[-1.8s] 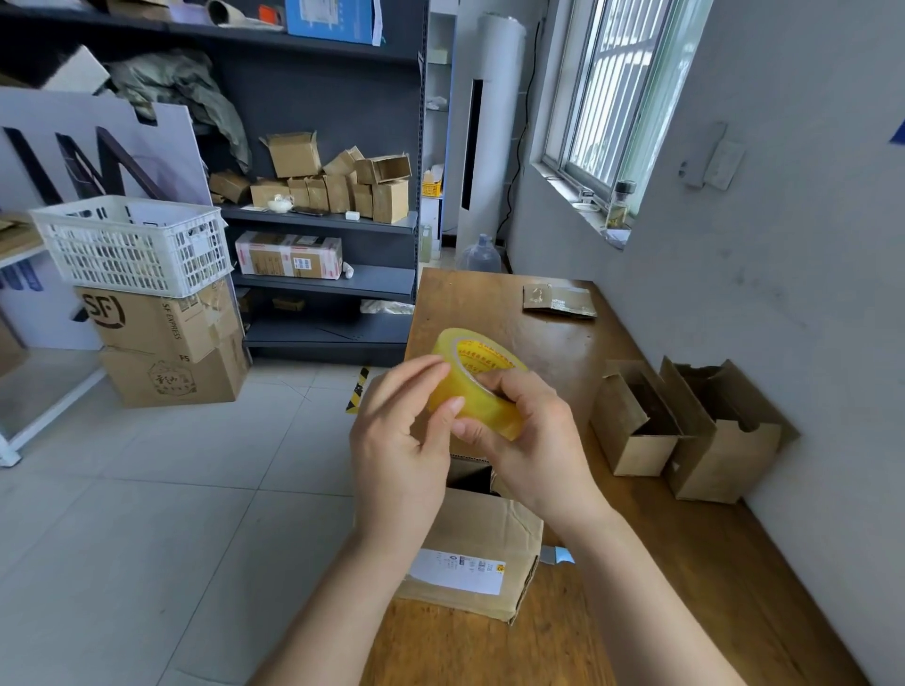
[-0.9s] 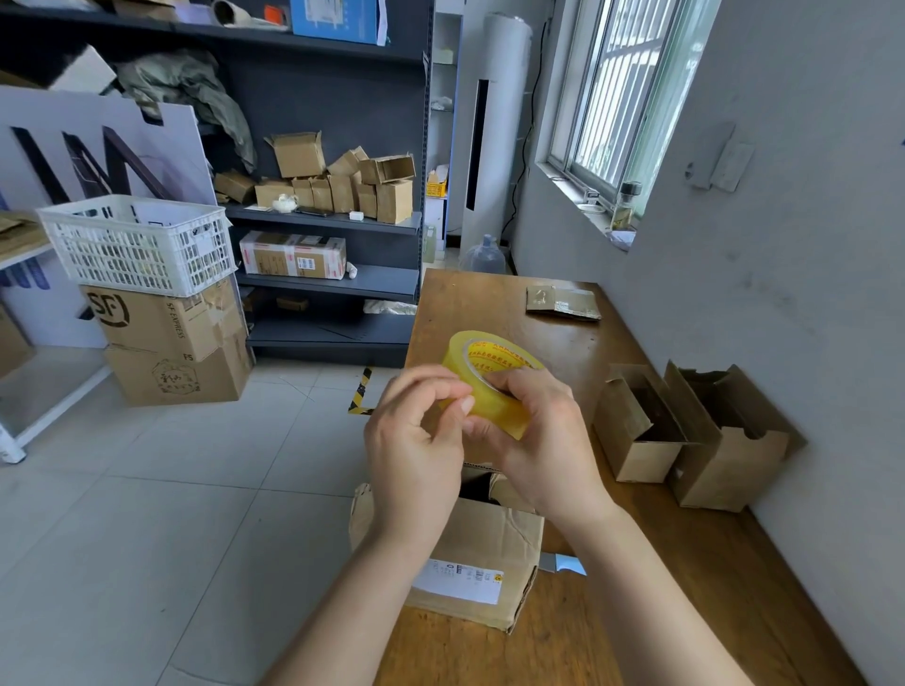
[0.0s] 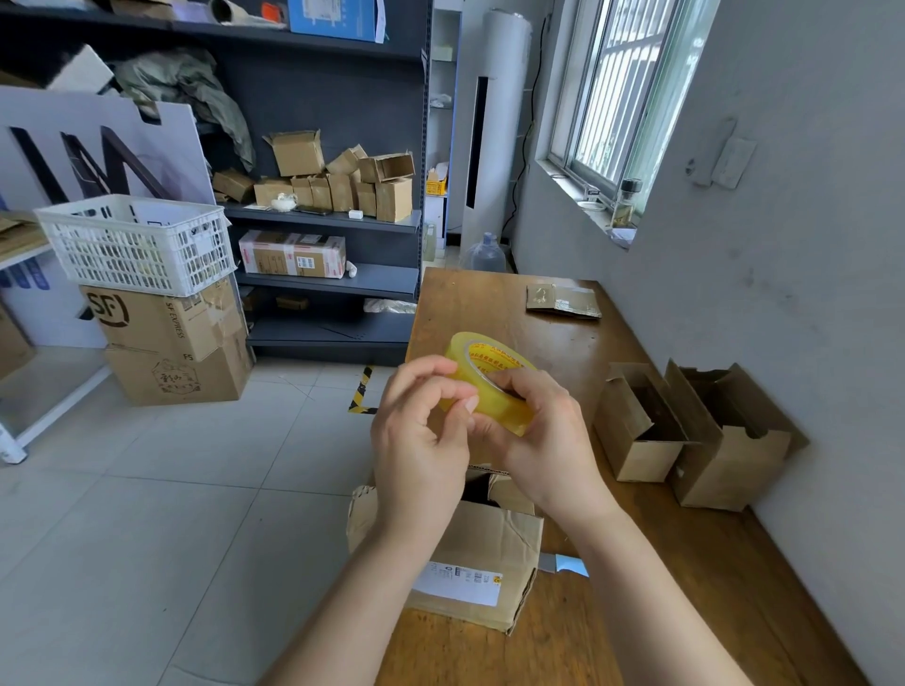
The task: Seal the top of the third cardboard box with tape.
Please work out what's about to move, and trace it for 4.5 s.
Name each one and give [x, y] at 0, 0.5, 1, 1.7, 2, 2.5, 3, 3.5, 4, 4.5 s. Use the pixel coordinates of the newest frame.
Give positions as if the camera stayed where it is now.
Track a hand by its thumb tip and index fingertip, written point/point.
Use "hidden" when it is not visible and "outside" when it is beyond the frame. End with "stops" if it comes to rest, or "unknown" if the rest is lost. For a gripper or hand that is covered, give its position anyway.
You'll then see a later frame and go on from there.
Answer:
yellow tape roll: [492, 380] [492, 378] [489, 377] [482, 379] [471, 392] [432, 402] [436, 395] [443, 396] [462, 418] [474, 408]
left hand: [462, 398]/[469, 402] [460, 393]/[467, 397] [453, 397]/[462, 400] [447, 398]/[457, 399] [445, 381]/[452, 354] [423, 374]/[417, 328] [440, 378]/[441, 335] [450, 371]/[452, 333] [457, 375]/[466, 345] [460, 366]/[457, 339]
right hand: [457, 407]/[480, 386] [461, 404]/[482, 388] [458, 405]/[477, 382] [448, 404]/[471, 385] [443, 403]/[459, 397] [461, 417]/[442, 409] [467, 424]/[432, 406] [468, 421]/[433, 394] [475, 373]/[457, 395] [503, 364]/[455, 401]

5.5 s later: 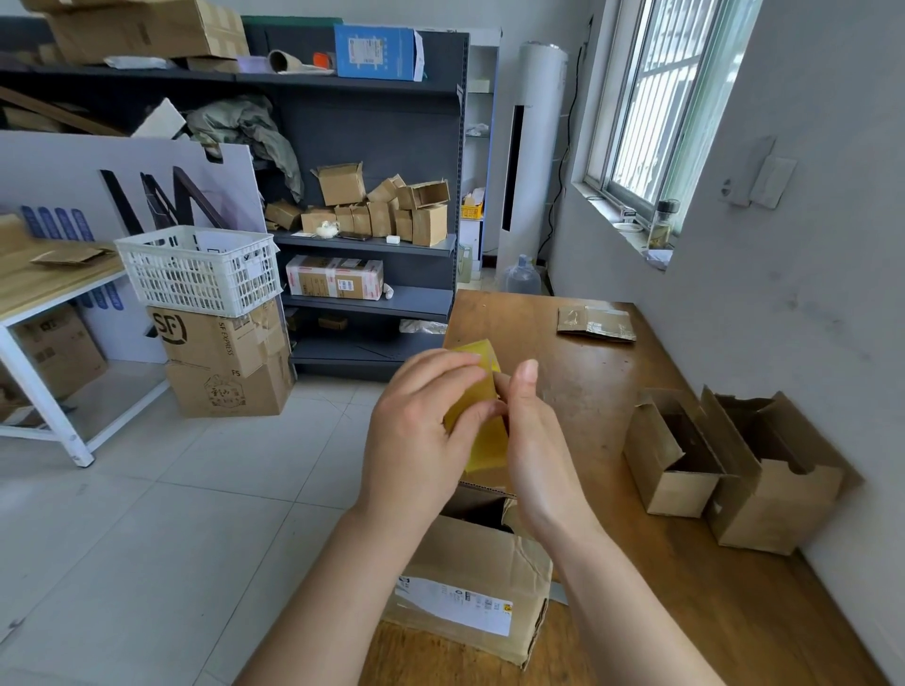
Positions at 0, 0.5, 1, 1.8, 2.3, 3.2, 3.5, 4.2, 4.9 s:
yellow tape roll: [477, 406] [477, 405] [484, 398] [470, 391] [468, 394] [462, 412] [469, 414] [474, 435] [478, 444]
left hand: [490, 392]/[482, 368] [488, 397]/[480, 369] [488, 398]/[488, 397] [516, 445]/[489, 346] [515, 448]/[489, 332] [513, 414]/[482, 334] [492, 399]/[470, 367] [454, 393]/[453, 403] [450, 401]/[460, 402]
right hand: [525, 366]/[461, 377] [500, 401]/[470, 410] [503, 402]/[488, 423] [500, 408]/[446, 394] [496, 425]/[462, 423] [494, 412]/[455, 377] [486, 443]/[449, 375] [474, 452]/[445, 417] [473, 450]/[450, 419]

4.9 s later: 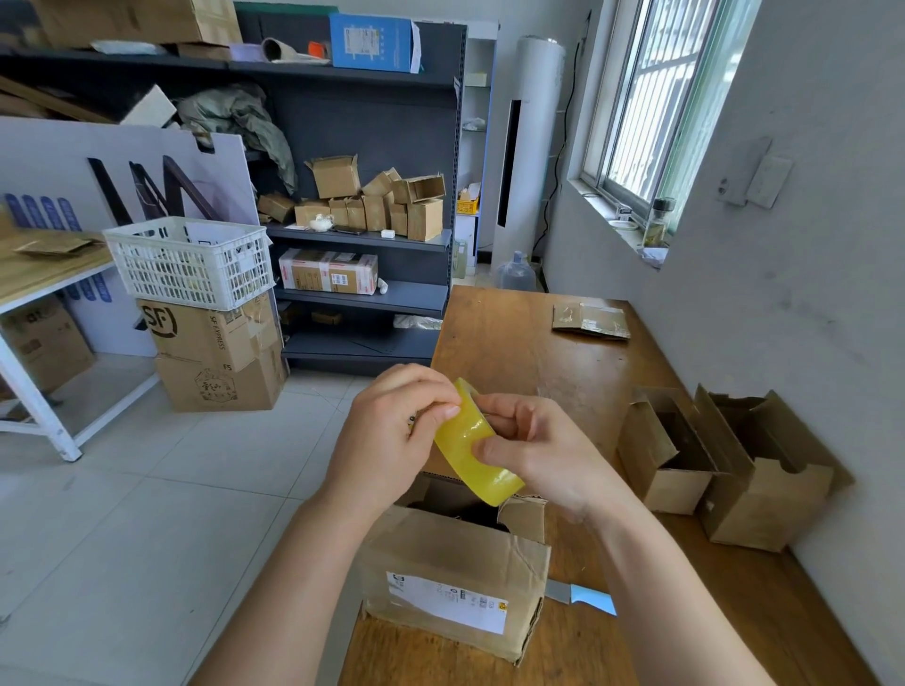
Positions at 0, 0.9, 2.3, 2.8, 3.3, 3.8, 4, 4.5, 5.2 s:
yellow tape roll: [475, 443] [471, 428] [473, 410] [482, 402] [484, 409] [485, 409] [485, 411] [476, 417] [481, 452]
left hand: [448, 400]/[457, 400] [487, 446]/[465, 354] [464, 393]/[468, 342] [453, 367]/[451, 379] [448, 374]/[457, 364] [438, 388]/[442, 399] [442, 389]/[442, 397] [452, 381]/[452, 388] [414, 388]/[422, 407]
right hand: [470, 449]/[448, 418] [479, 411]/[456, 412] [478, 409]/[457, 375] [468, 416]/[462, 363] [472, 413]/[465, 373] [460, 420]/[458, 383] [465, 418]/[455, 391] [462, 418]/[450, 393] [451, 387]/[477, 416]

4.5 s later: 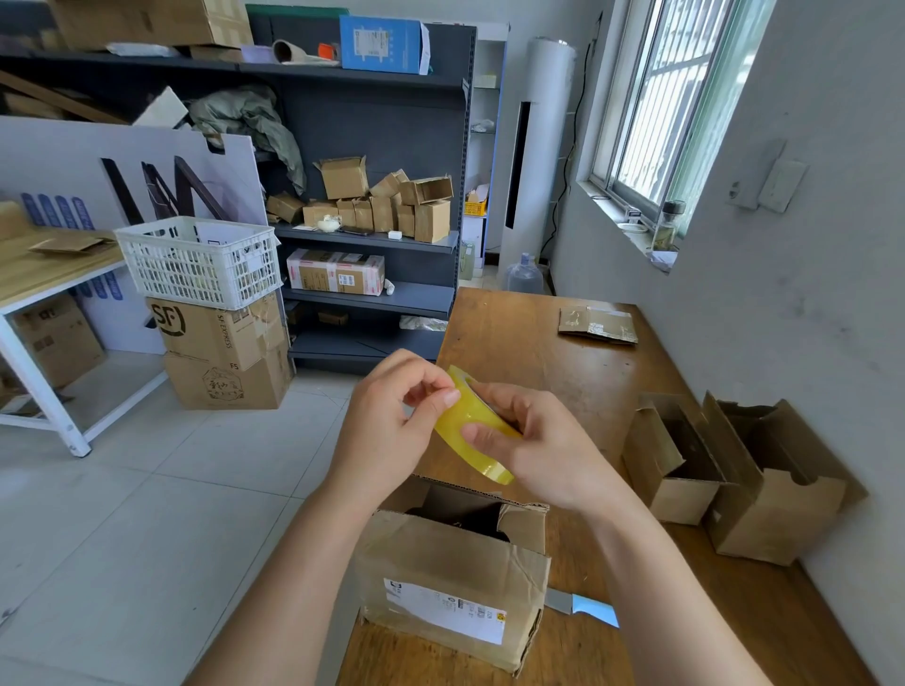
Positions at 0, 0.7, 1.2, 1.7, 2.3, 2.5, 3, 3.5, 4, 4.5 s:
yellow tape roll: [475, 424] [480, 460] [460, 473] [449, 487] [438, 499] [437, 499] [438, 500] [427, 491] [458, 513] [448, 515]
cardboard box with white label: [452, 574] [452, 574] [452, 574] [442, 576] [429, 578] stops
left hand: [452, 387]/[451, 394] [413, 393]/[421, 413] [413, 424]/[410, 432] [408, 524]/[418, 465] [407, 520]/[406, 478] [388, 496]/[405, 481] [383, 469]/[390, 479] [370, 453]/[373, 463] [355, 483]/[358, 493] [359, 499]/[364, 510]
right hand: [461, 424]/[449, 398] [450, 393]/[476, 423] [440, 486]/[461, 431] [423, 490]/[440, 447] [398, 496]/[406, 442] [402, 498]/[407, 441] [397, 501]/[401, 442] [425, 484]/[423, 438] [440, 503]/[423, 459] [418, 499]/[404, 460]

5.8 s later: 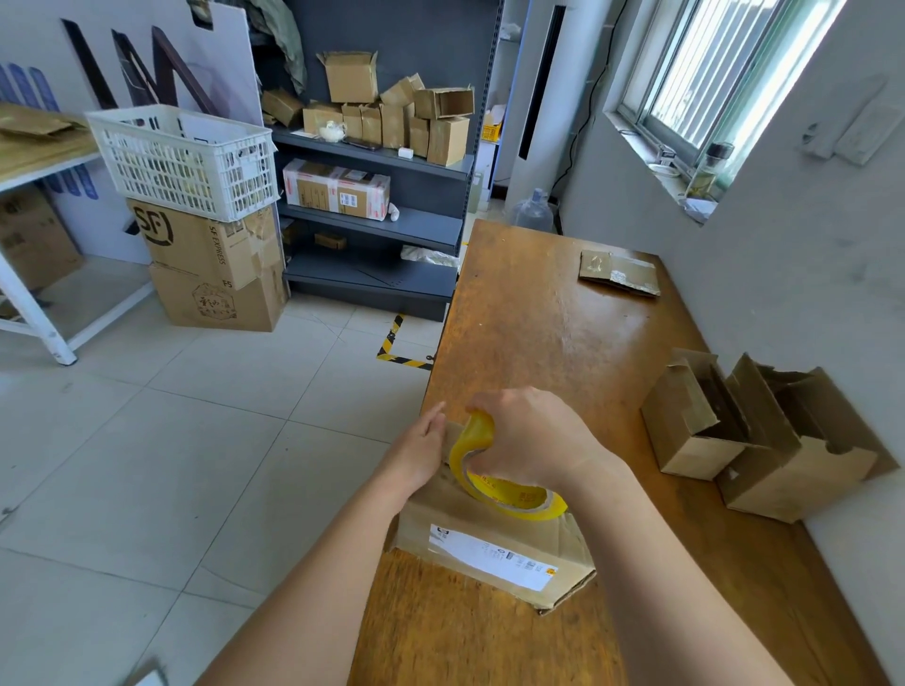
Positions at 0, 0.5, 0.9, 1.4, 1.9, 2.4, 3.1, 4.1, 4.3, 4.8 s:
yellow tape roll: [505, 470] [519, 462] [584, 476] [573, 470] [606, 464] [650, 489] [694, 529] [693, 528] [697, 536] [688, 546]
cardboard box with white label: [491, 528] [504, 528] [505, 509] [517, 509] [522, 503] [558, 515] [580, 523] [592, 531] [597, 533] [610, 533]
left hand: [440, 408]/[445, 395] [440, 409]/[446, 402] [425, 436]/[429, 443] [425, 436]/[429, 443] [431, 433]/[440, 448] [480, 434]/[476, 457] [493, 438]/[486, 447] [546, 572]/[518, 448] [552, 566]/[528, 453] [570, 569]/[525, 458]
right hand: [464, 449]/[464, 409] [497, 467]/[517, 440] [539, 425]/[561, 444] [537, 416]/[569, 450] [558, 410]/[612, 440] [593, 434]/[655, 459] [631, 476]/[693, 504] [634, 478]/[690, 507] [637, 485]/[691, 512] [639, 497]/[670, 522]

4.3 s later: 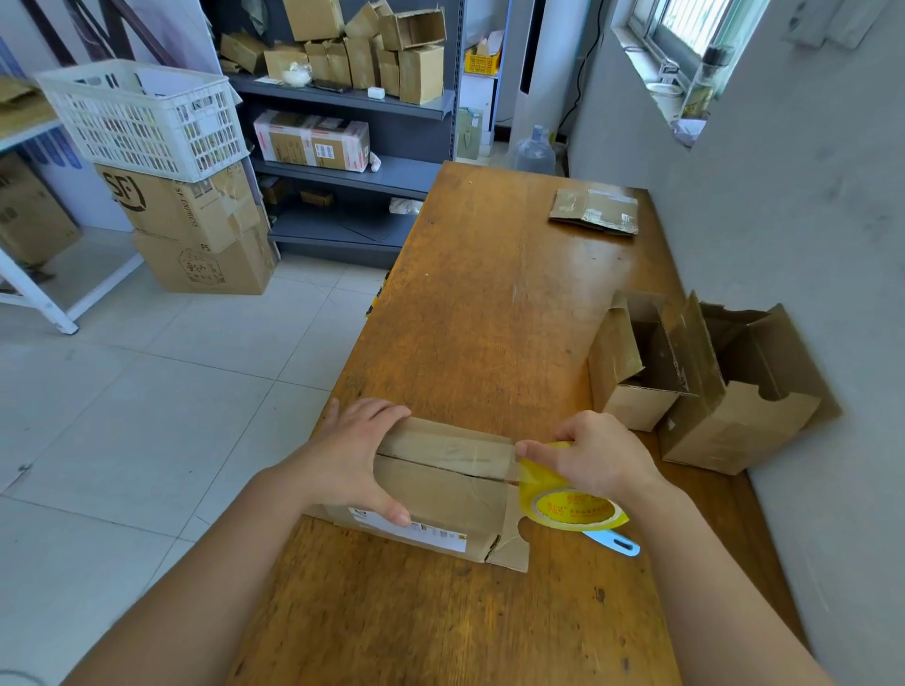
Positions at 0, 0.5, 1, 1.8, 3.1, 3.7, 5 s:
yellow tape roll: [570, 491] [563, 502] [555, 512] [560, 517] [488, 544] [429, 527] [420, 540]
cardboard box with white label: [423, 489] [424, 487] [424, 487] [417, 480] [393, 437] [391, 412] [403, 414]
left hand: [412, 522]/[414, 406] [412, 526]/[412, 411] [412, 524]/[411, 411] [479, 508]/[456, 426] [451, 533]/[484, 432] [443, 447]/[439, 383] [422, 465]/[428, 412]
right hand: [515, 437]/[567, 466] [515, 450]/[553, 477] [510, 461]/[548, 485] [505, 463]/[557, 480] [477, 493]/[484, 517] [416, 485]/[418, 503] [406, 498]/[405, 512]

